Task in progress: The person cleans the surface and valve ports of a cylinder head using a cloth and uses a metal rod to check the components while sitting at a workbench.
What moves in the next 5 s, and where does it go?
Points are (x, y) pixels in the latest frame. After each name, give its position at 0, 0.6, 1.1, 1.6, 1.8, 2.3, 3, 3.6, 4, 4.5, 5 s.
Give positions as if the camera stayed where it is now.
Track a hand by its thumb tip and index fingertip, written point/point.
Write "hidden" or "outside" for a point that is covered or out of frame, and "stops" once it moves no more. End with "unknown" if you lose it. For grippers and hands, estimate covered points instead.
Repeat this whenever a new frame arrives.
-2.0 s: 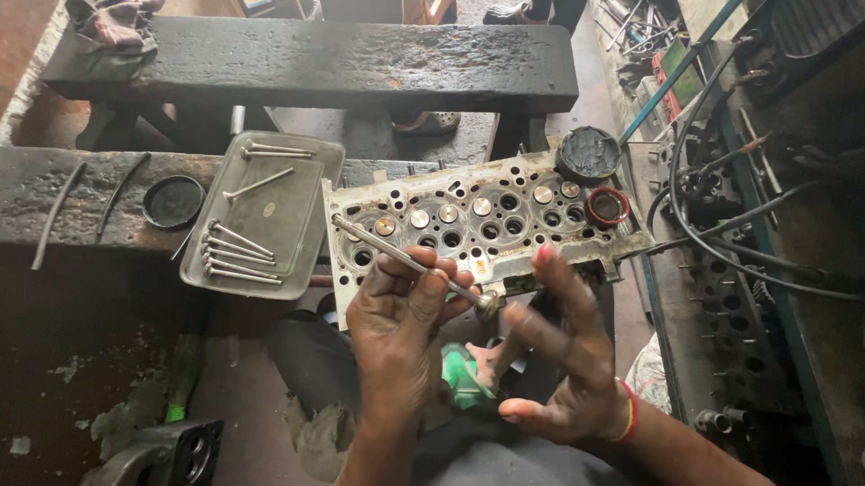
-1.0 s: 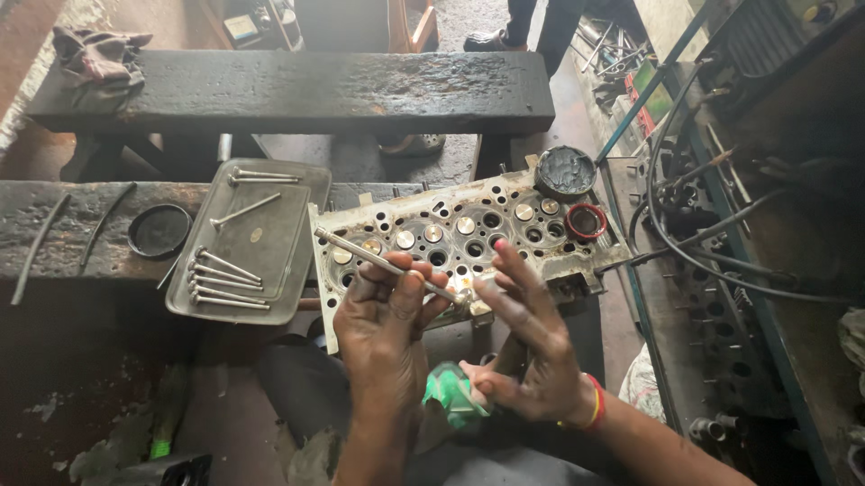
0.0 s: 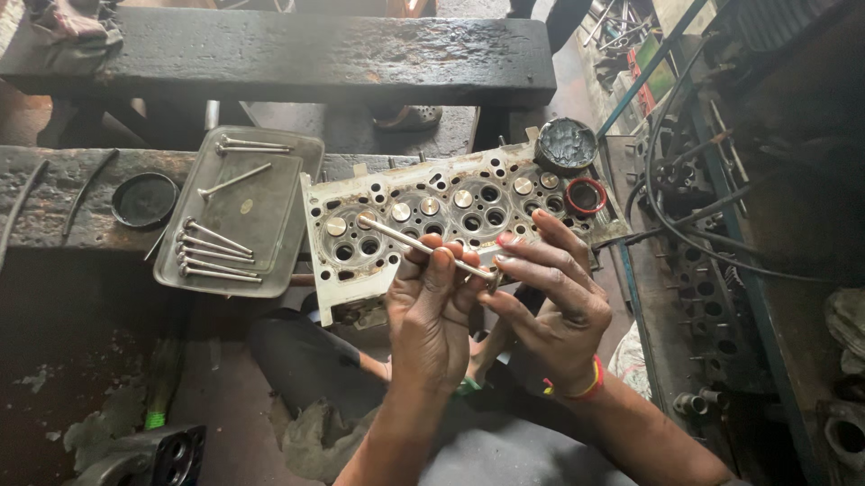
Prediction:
steel engine valve: (430, 250) (538, 188) (499, 195) (482, 198) stops
steel engine valve: (523, 186) (523, 186) (523, 186) (523, 186) (523, 186) (523, 186) (523, 186) (511, 186) (494, 211) (466, 252) (431, 257)
olive-grey cloth rag: (318, 439) (318, 439) (353, 414) (373, 397) (366, 339) (318, 338) (347, 443) (294, 435) stops
left hand: (436, 259)/(436, 242) (372, 296)/(364, 278) (407, 417)/(397, 371) (390, 408)/(382, 382) (375, 364)/(360, 364) (161, 308)/(212, 282) (280, 457)/(251, 461) (322, 374)/(290, 371) (448, 299)/(473, 285) (490, 273)/(490, 250) (445, 285)/(438, 263)
right hand: (480, 297)/(501, 262) (571, 206)/(585, 175) (510, 209)/(505, 188) (483, 220)/(479, 151) (492, 267)/(487, 221) (409, 427)/(399, 407) (558, 224)/(565, 191) (520, 198)/(517, 176) unknown

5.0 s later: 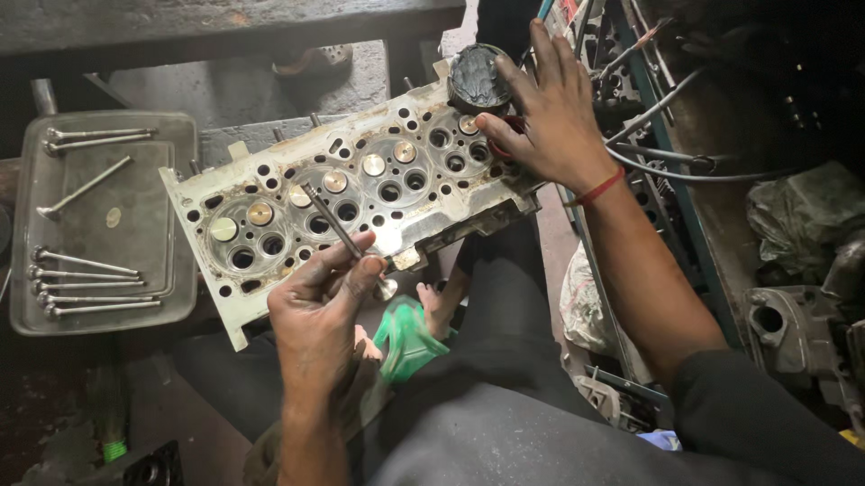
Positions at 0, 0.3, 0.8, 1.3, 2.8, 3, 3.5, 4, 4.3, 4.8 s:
steel engine valve: (346, 239) (322, 239) (268, 243) (239, 260) (213, 262) (220, 265) (216, 268) (214, 262) (215, 263) (202, 268)
left hand: (374, 264)/(365, 238) (355, 258)/(343, 229) (323, 257)/(304, 241) (304, 278)/(292, 250) (302, 282)/(279, 266) (305, 282)/(271, 270) (299, 278)/(261, 277) (303, 277)/(260, 276) (295, 277)/(268, 252) (282, 287)/(262, 249)
right hand: (481, 124)/(499, 61) (479, 125)/(499, 75) (501, 290)/(413, 233) (440, 383)/(389, 264) (365, 427)/(340, 334) (397, 415)/(405, 282) (376, 417)/(342, 328) (403, 394)/(384, 258) (408, 407)/(378, 273) (414, 377)/(370, 241)

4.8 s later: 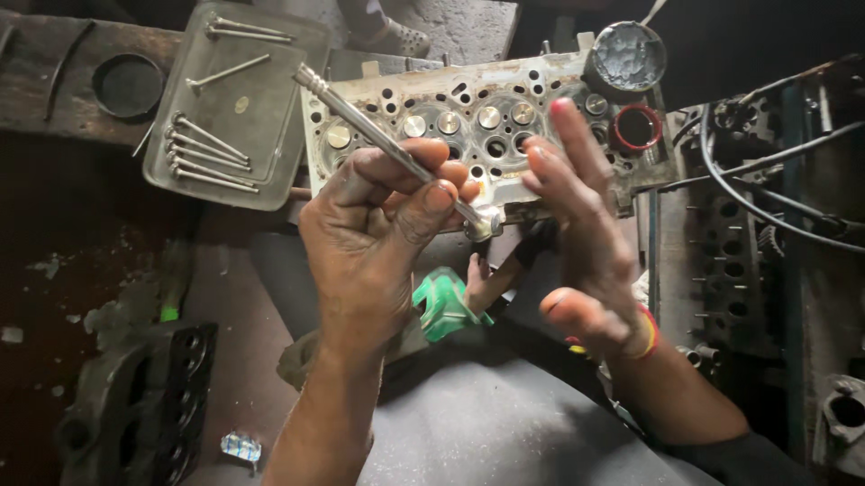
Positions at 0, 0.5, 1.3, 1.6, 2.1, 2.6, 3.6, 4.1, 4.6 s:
steel engine valve: (392, 149) (392, 150) (391, 160) (392, 157) (394, 151) (382, 181) (453, 167) (432, 165) (434, 172)
left hand: (443, 194)/(431, 154) (439, 196)/(435, 151) (428, 196)/(435, 152) (430, 195)/(436, 153) (430, 197)/(435, 157) (449, 211)/(437, 177) (490, 206)/(485, 175) (473, 203)/(464, 175) (479, 213)/(473, 176)
right hand: (546, 315)/(535, 176) (477, 350)/(496, 210) (506, 357)/(485, 250) (450, 347)/(488, 232) (546, 280)/(570, 195) (613, 194)/(657, 135) (532, 345)/(578, 256) (536, 358)/(536, 274) (528, 338)/(536, 233)

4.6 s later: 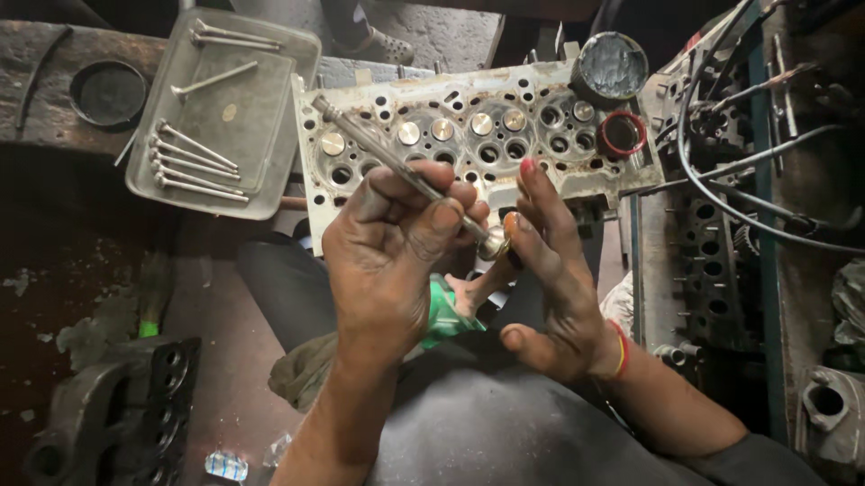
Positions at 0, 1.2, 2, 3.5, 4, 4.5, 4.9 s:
steel engine valve: (406, 173) (578, 89) hidden (546, 96) stops
olive-grey cloth rag: (300, 371) (341, 360) (411, 313) (393, 372) (359, 379) stops
grey tray holding valves: (223, 115) (223, 115) (223, 115) (223, 115) (223, 115) (200, 111) (153, 90)
round tin of grey paste: (611, 68) (611, 68) hidden (608, 47) (630, 34) (601, 37) (613, 41)
left hand: (449, 211)/(441, 174) (403, 362)/(392, 313) (397, 315)/(396, 294) (397, 383)/(377, 365) (216, 237)/(239, 230) (226, 183)/(237, 185) (183, 163)/(195, 166)
right hand: (507, 333)/(509, 228) (604, 98)/(597, 65) (573, 104)/(564, 47) (598, 94)/outside (621, 45)/outside (601, 85)/outside (613, 84)/outside

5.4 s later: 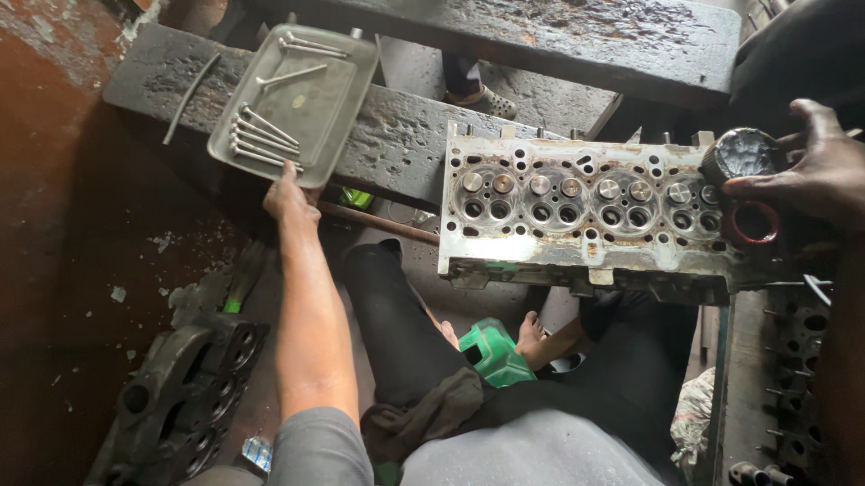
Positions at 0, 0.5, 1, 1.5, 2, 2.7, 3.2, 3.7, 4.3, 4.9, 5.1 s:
grey tray holding valves: (293, 105) (319, 121) (360, 132) (336, 139) (316, 126) stops
round tin of grey paste: (743, 157) (743, 155) (739, 152) (737, 147) (747, 157) (751, 148) (440, 97) (408, 142) stops
small red cap: (753, 223) (753, 223) (753, 223) (753, 223) (753, 223) (753, 223) (753, 223) (753, 223) (751, 218) (522, 125) (402, 144)
left hand: (288, 158)/(294, 163) (311, 173)/(315, 180) (351, 194)/(356, 196) (334, 192)/(337, 196) (314, 178)/(321, 183) (368, 269)/(339, 253) (385, 306)/(353, 277) (383, 312)/(354, 287) (398, 292)/(343, 271) (409, 289)/(351, 267) (406, 288)/(347, 266)
right hand: (734, 194)/(805, 107) (734, 189)/(802, 103) (734, 189)/(798, 105) (734, 184)/(804, 107) (733, 196)/(807, 114) (723, 182)/(808, 80) (438, 123)/(452, 30) (522, 101)/(539, 41) (731, 247)/(772, 210) (530, 155)/(537, 113) (427, 163)/(411, 124)

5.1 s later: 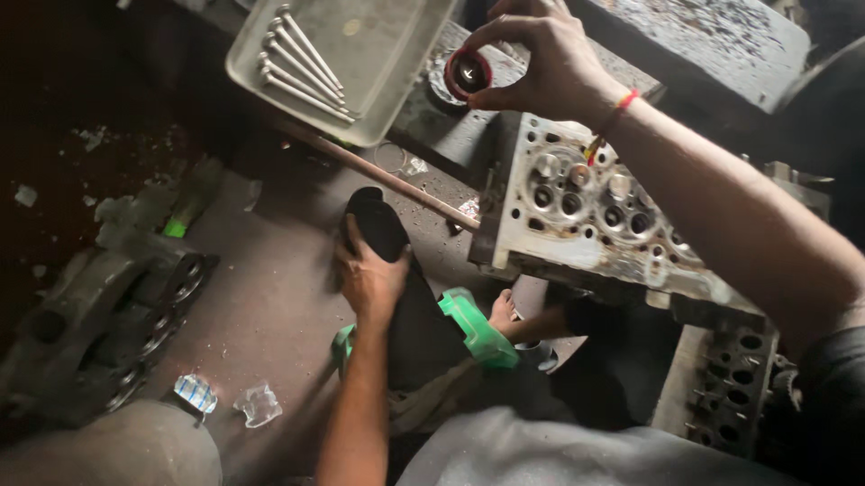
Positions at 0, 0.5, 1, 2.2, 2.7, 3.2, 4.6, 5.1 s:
olive-grey cloth rag: (432, 398) (432, 398) (432, 398) (545, 407) (358, 426) (134, 292) (618, 131) (569, 239)
small red cap: (468, 74) (431, 105) (435, 117) stops
left hand: (409, 249)/(344, 214) (416, 247)/(351, 210) (415, 253)/(351, 217) (527, 408)/(495, 352) (430, 482)/(324, 437) (452, 404)/(426, 372) (534, 232)/(503, 191) (528, 232)/(498, 194)
right hand: (481, 106)/(474, 48) (458, 131)/(422, 96) unknown

